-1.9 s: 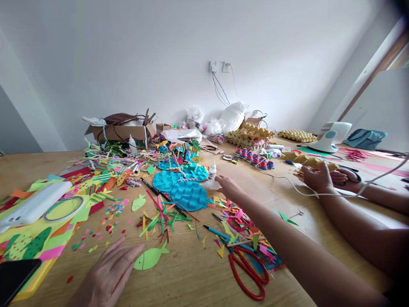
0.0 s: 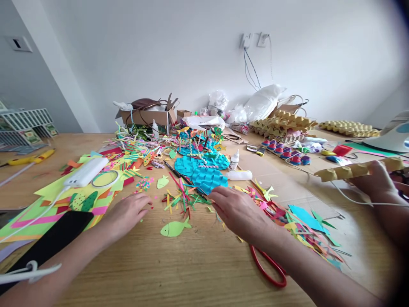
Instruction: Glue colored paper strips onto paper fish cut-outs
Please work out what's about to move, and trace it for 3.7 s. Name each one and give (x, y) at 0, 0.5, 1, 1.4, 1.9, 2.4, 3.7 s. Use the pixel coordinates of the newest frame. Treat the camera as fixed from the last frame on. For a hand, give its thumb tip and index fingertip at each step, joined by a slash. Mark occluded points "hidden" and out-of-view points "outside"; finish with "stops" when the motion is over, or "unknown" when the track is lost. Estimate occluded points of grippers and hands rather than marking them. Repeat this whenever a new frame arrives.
left hand: (145, 208)/(152, 205) (146, 200)/(150, 202) (163, 197)/(169, 199) (162, 197)/(174, 196) (166, 194)/(166, 199) (162, 189)/(163, 193) (169, 192)/(172, 196)
right hand: (215, 203)/(212, 207) (208, 276)/(211, 282) (204, 274)/(209, 284) (206, 270)/(212, 281) (208, 272)/(212, 277) (206, 270)/(210, 273) (212, 273)/(215, 278)

